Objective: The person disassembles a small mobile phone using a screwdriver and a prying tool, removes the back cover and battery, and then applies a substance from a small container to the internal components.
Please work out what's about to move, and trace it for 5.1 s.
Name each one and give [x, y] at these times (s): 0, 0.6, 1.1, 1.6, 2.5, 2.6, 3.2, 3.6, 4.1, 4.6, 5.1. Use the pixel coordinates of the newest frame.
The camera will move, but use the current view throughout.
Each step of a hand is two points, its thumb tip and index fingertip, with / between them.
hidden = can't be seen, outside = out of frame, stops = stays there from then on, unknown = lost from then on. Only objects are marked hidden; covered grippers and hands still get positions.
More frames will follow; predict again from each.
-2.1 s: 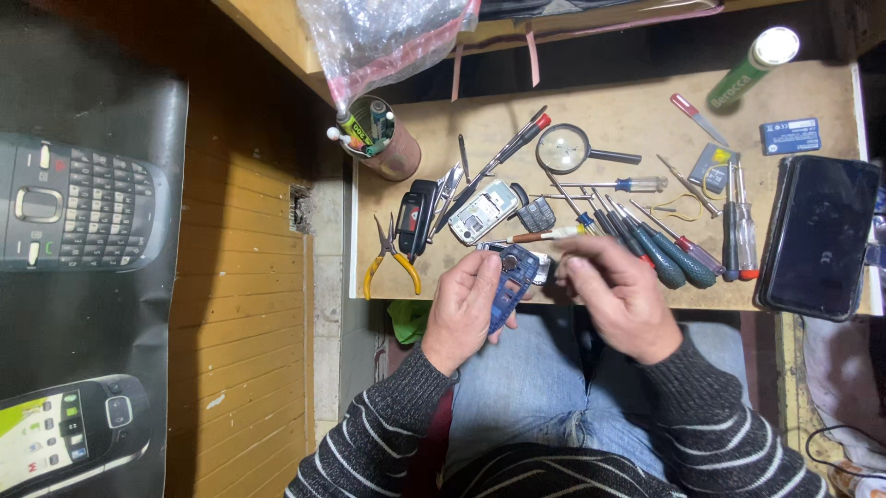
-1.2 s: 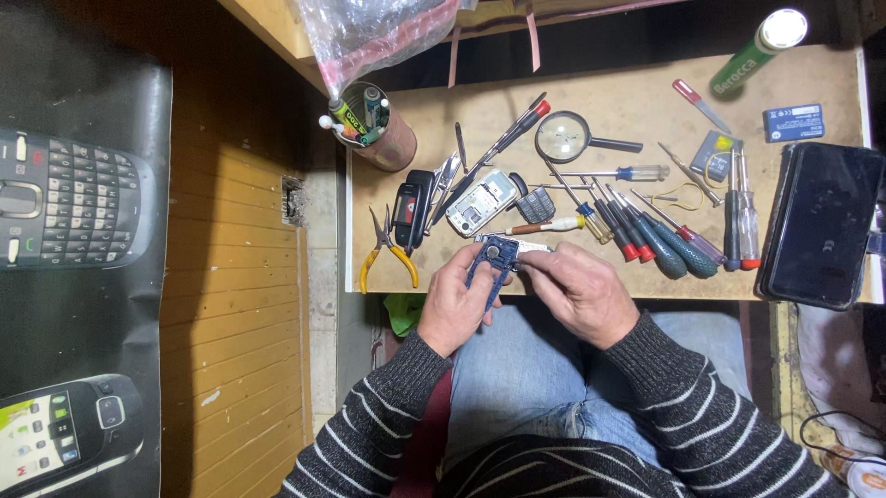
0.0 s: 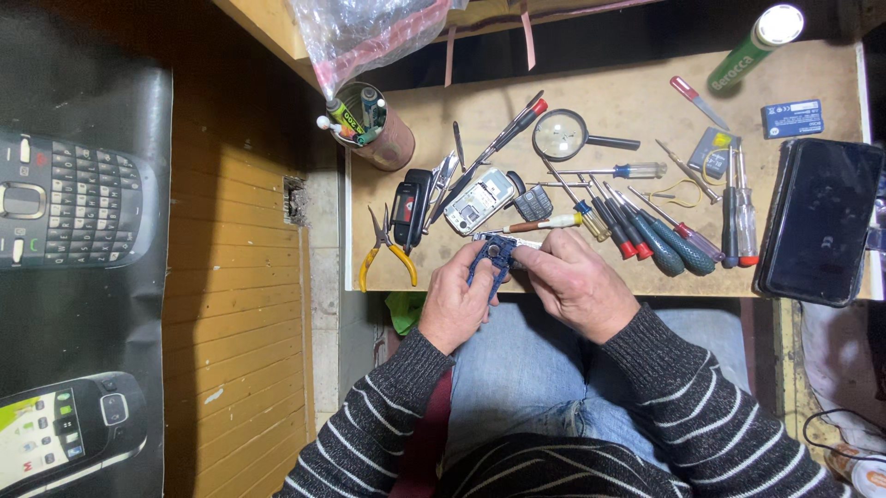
right hand: [527, 262]/[510, 257] [522, 280]/[509, 263] [523, 269]/[510, 258] [518, 264]/[514, 257] [520, 258]/[511, 252] [520, 259]/[511, 251] [518, 267]/[513, 255] [516, 268]/[513, 259] [518, 267]/[514, 257] [531, 260]/[525, 253] [528, 263]/[524, 256]

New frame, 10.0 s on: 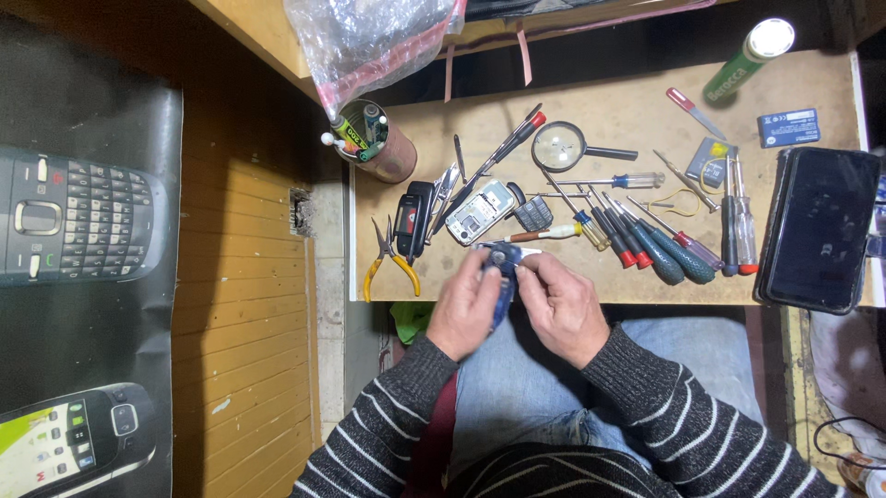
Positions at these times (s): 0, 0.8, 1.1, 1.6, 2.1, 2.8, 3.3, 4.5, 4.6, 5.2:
left hand: [495, 271]/[506, 261] [482, 264]/[501, 254] stops
right hand: [520, 269]/[514, 272] [518, 273]/[517, 272] [516, 273]/[518, 274] [513, 274]/[514, 275] [516, 281]/[519, 281] [508, 262]/[519, 243] [516, 274]/[518, 269] [513, 285]/[522, 288] [510, 282]/[515, 288] [517, 275]/[508, 287]

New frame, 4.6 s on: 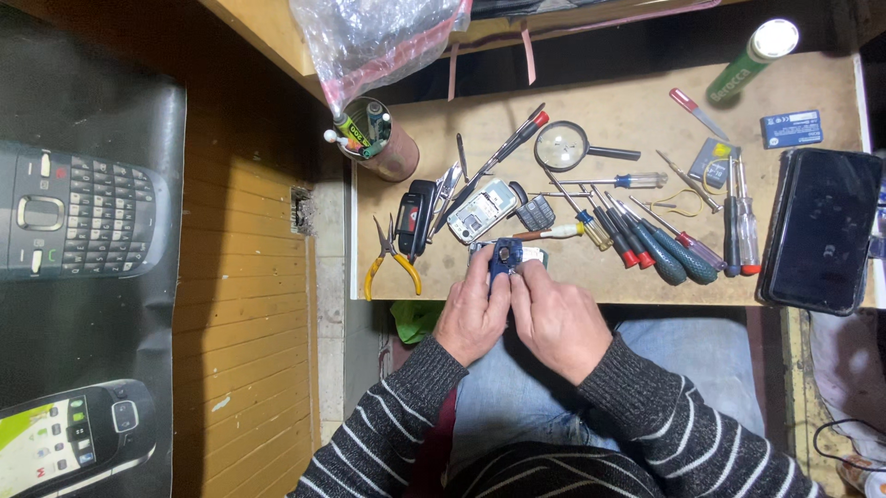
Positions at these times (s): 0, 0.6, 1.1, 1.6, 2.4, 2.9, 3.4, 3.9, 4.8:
blue plastic phone housing: [503, 277] [502, 280] [501, 276] [494, 262] [507, 255] stops
thin metal prying tool: [514, 268] [515, 260] [515, 263] [519, 263] [535, 252] [559, 250] [558, 246] [559, 249] [589, 159]
small round phone speaker: [504, 255] [508, 256] [508, 255] [511, 257] [524, 252] [553, 171] [575, 142] stops
left hand: [501, 274]/[504, 240] [498, 275]/[504, 246] [492, 272]/[497, 248] [487, 257]/[481, 237] [517, 262]/[516, 237] [544, 181]/[550, 162] [562, 157]/[563, 147] stops
right hand: [511, 281]/[516, 286] [518, 273]/[509, 286] [522, 263]/[515, 276] [526, 264]/[513, 271] [543, 259]/[527, 266] [572, 252]/[552, 251] [574, 253]/[549, 253] [572, 254]/[552, 256] [585, 162]/[584, 156]

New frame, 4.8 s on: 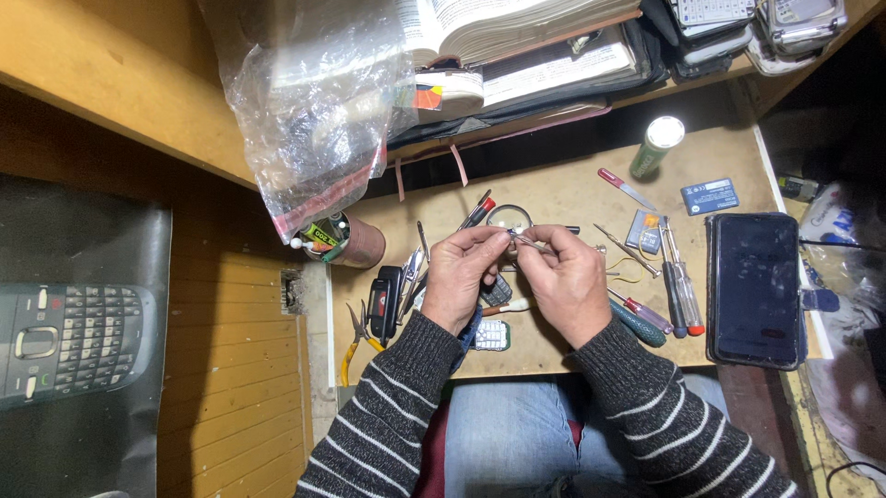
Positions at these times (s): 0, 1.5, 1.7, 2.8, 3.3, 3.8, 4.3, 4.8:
blue plastic phone housing: [467, 336] hidden hidden [454, 334] [462, 347] [477, 360] [483, 363] [396, 331]
thin metal prying tool: [526, 242] [550, 219] [567, 256] [539, 323] [527, 335] [528, 345] [530, 344] hidden
small round phone speaker: [514, 234] hidden hidden [536, 249] stops
left hand: [507, 237]/[506, 230] [509, 259]/[514, 251] [532, 256]/[539, 252] [468, 361]/[439, 321] [487, 372]/[446, 335] [503, 385]/[458, 350] [504, 384]/[466, 350] [379, 343]/[401, 327]
right hand: [523, 245]/[521, 240] [551, 227]/[541, 216] [578, 259]/[565, 250] [544, 332]/[539, 325] [524, 345]/[519, 336] [505, 344]/[500, 336] [507, 346]/[503, 341] [496, 358]/[499, 321]

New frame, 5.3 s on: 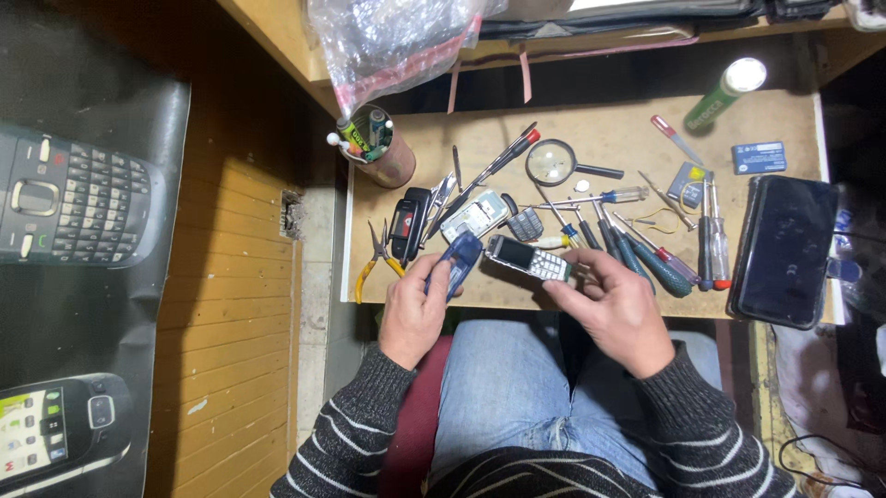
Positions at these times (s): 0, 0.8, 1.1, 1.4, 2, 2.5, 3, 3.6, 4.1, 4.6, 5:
blue plastic phone housing: [455, 264] [511, 258] stops
phone circuit board with screen and keypad: [530, 260] [549, 249] [526, 266] [521, 266] [517, 265] [525, 275] [532, 275] [533, 281] [530, 280] [531, 278] [520, 275]
thin metal prying tool: hidden [594, 270] [576, 281] [579, 287] [554, 331] [562, 348] [582, 334] [575, 333] [583, 330] hidden hidden
left hand: [445, 264]/[455, 265] [510, 270]/[504, 238] [524, 275]/[523, 246] [513, 274]/[519, 245] [511, 275]/[504, 227] [496, 271]/[510, 239] [481, 265]/[515, 246] [483, 269]/[511, 255] [481, 267]/[502, 250] [483, 268]/[506, 253] [484, 257]/[502, 240]
right hand: [553, 289]/[566, 259] [575, 279]/[591, 298] [554, 284]/[565, 309] [546, 287]/[546, 310] [551, 300]/[550, 281] [554, 310]/[556, 288] [551, 309]/[573, 266] [554, 311]/[576, 279] [558, 309]/[564, 297] [558, 299]/[550, 300] [548, 308]/[551, 290]

